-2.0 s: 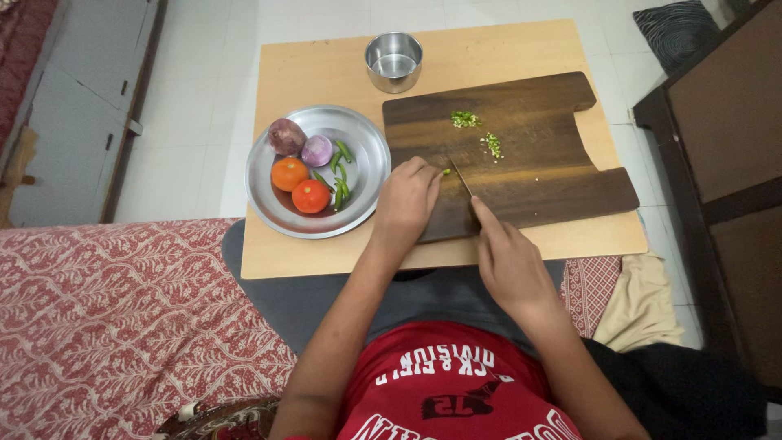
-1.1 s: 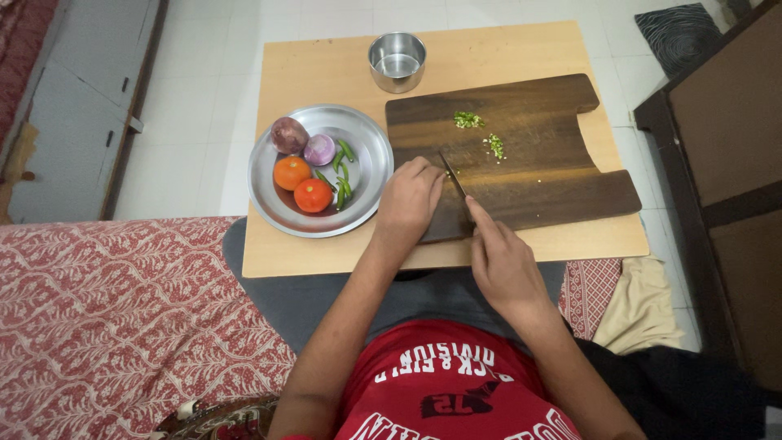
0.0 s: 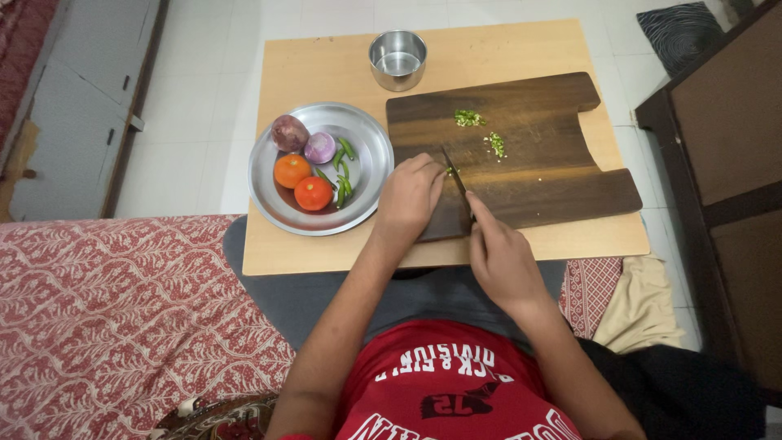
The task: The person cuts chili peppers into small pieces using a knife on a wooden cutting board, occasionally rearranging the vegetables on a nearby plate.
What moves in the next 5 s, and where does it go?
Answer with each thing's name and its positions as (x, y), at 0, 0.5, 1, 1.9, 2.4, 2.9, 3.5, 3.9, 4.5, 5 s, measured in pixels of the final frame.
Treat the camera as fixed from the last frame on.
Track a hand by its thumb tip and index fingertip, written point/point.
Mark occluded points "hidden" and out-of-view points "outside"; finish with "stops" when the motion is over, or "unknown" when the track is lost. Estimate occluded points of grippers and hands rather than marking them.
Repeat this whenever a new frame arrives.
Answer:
black-handled knife: (463, 189) (463, 191) (473, 188) (445, 218) (495, 194) (508, 202) (607, 195) (555, 213) (559, 197) (578, 199)
green chili pepper: (446, 171) (447, 171) (446, 171) (396, 124) (410, 138) (429, 169) stops
left hand: (443, 177)/(443, 170) (442, 173)/(442, 171) (443, 174)/(442, 170) (392, 132)/(393, 124) (405, 144)/(403, 138) (425, 175)/(427, 166) (474, 197)/(472, 184) (478, 291)/(480, 272) (442, 310)/(447, 295) (441, 295)/(446, 294)
right hand: (475, 232)/(471, 190) (474, 237)/(472, 195) (482, 232)/(483, 192) (466, 259)/(455, 218) (507, 224)/(500, 185) (526, 233)/(515, 194) (618, 223)/(618, 187) (556, 265)/(559, 222) (565, 249)/(563, 206) (581, 243)/(576, 203)

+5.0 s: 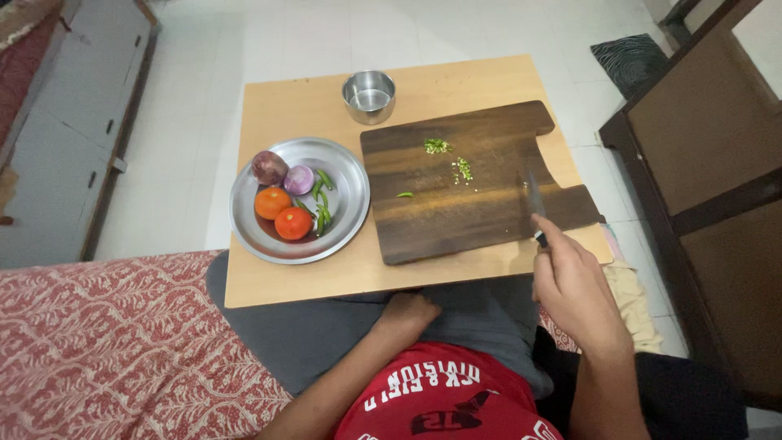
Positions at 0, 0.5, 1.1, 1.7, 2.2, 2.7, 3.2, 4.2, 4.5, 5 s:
black-handled knife: (538, 215) (536, 215) (532, 219) (555, 204) (562, 225) (523, 186) (501, 186) (485, 209) (476, 208) (510, 148)
left hand: (426, 316)/(431, 316) (424, 319)/(425, 319) (465, 172)/(472, 163) (451, 167)/(462, 157) (408, 205)/(411, 191) (408, 210)/(409, 197) (409, 210)/(409, 200) (405, 213)/(407, 195) stops
right hand: (544, 256)/(537, 219) (543, 254)/(536, 219) (546, 260)/(534, 224) (581, 241)/(570, 227) (599, 228)/(585, 214) (551, 187)/(539, 175) (533, 194)/(522, 181) (514, 223)/(508, 203) (503, 230)/(498, 207) (548, 150)/(533, 146)

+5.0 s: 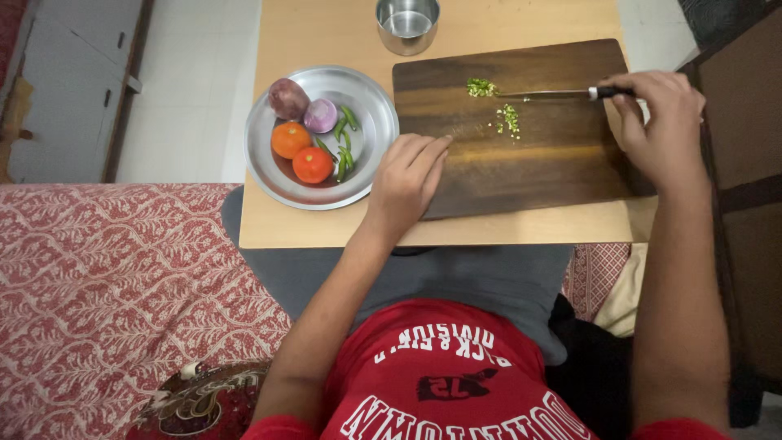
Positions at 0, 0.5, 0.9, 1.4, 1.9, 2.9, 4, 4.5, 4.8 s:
black-handled knife: (577, 93) (562, 84) (566, 80) (581, 86) (567, 149) (536, 168) (542, 166) (548, 162) (535, 168)
left hand: (444, 157)/(446, 138) (448, 160)/(447, 146) (449, 159)/(449, 146) (446, 159)/(448, 145) (440, 158)/(440, 140) (504, 133)/(506, 115) (501, 127)/(506, 111) (481, 115)/(484, 91) (513, 133)/(515, 113)
right hand: (625, 99)/(607, 93) (608, 81)/(597, 80) (606, 77)/(594, 76) (626, 94)/(613, 86) (575, 190)/(583, 163) (548, 204)/(548, 167) (554, 207)/(554, 168) (551, 214)/(560, 170) (544, 219)/(548, 176)

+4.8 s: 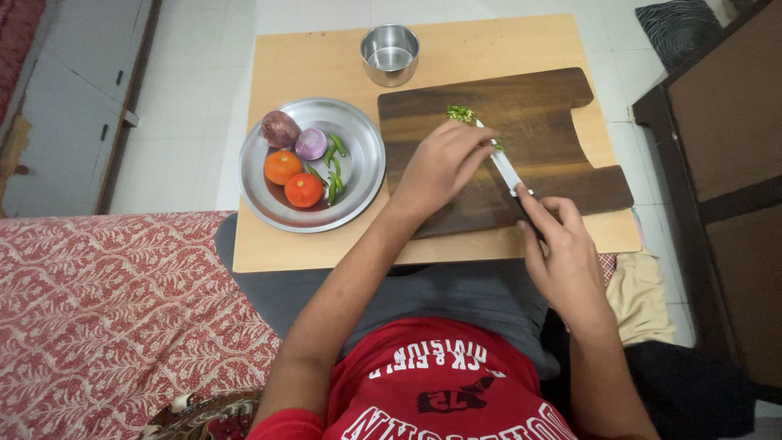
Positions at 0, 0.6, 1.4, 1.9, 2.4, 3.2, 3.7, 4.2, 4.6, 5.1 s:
black-handled knife: (511, 180) (519, 179) (465, 189) (462, 189) (458, 187) stops
left hand: (489, 149)/(489, 132) (450, 150)/(450, 136) (441, 165)/(440, 156) stops
right hand: (522, 225)/(522, 186) (531, 213)/(547, 173) (480, 242)/(476, 191) (476, 241)/(472, 192) (467, 241)/(468, 190) (465, 241)/(466, 192) (460, 234)/(461, 185) stops

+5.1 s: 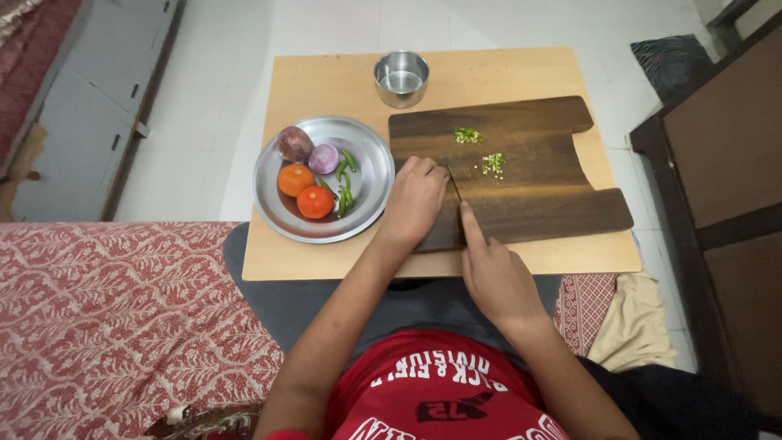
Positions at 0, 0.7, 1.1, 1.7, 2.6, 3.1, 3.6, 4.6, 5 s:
black-handled knife: (461, 199) (461, 204) (459, 200) (463, 209) (460, 199) (464, 207) (467, 203) (501, 204) (508, 218)
right hand: (467, 251)/(468, 203) (468, 259)/(469, 210) (464, 252)/(467, 205) (471, 263)/(471, 212) (467, 253)/(468, 205) (472, 262)/(473, 213) (476, 256)/(476, 209) (516, 231)/(515, 209) (532, 241)/(527, 218)

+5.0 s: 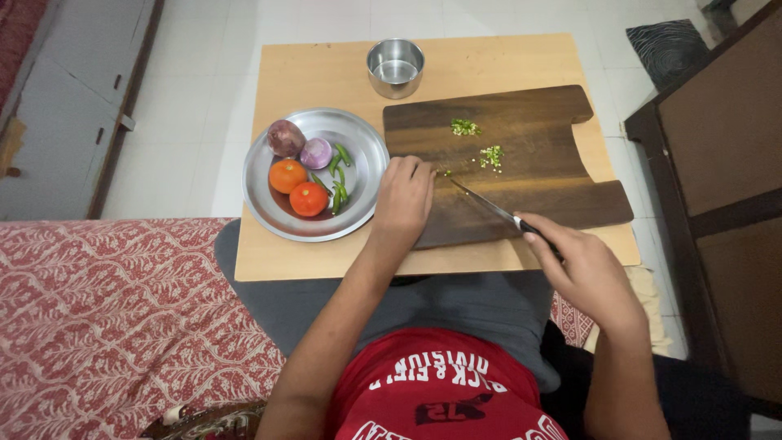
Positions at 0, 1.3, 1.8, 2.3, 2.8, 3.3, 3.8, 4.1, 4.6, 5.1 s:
black-handled knife: (505, 214) (496, 202) (510, 198) (534, 148) (528, 156) (505, 204) (497, 218) (499, 204) (478, 204) (461, 196)
right hand: (529, 237)/(524, 214) (513, 225)/(511, 203) (535, 218)/(528, 196) (561, 165)/(551, 149) (556, 173)/(544, 158) (515, 235)/(508, 212) (512, 240)/(505, 214) (505, 226)/(503, 206) (485, 231)/(486, 198) (471, 238)/(467, 199)

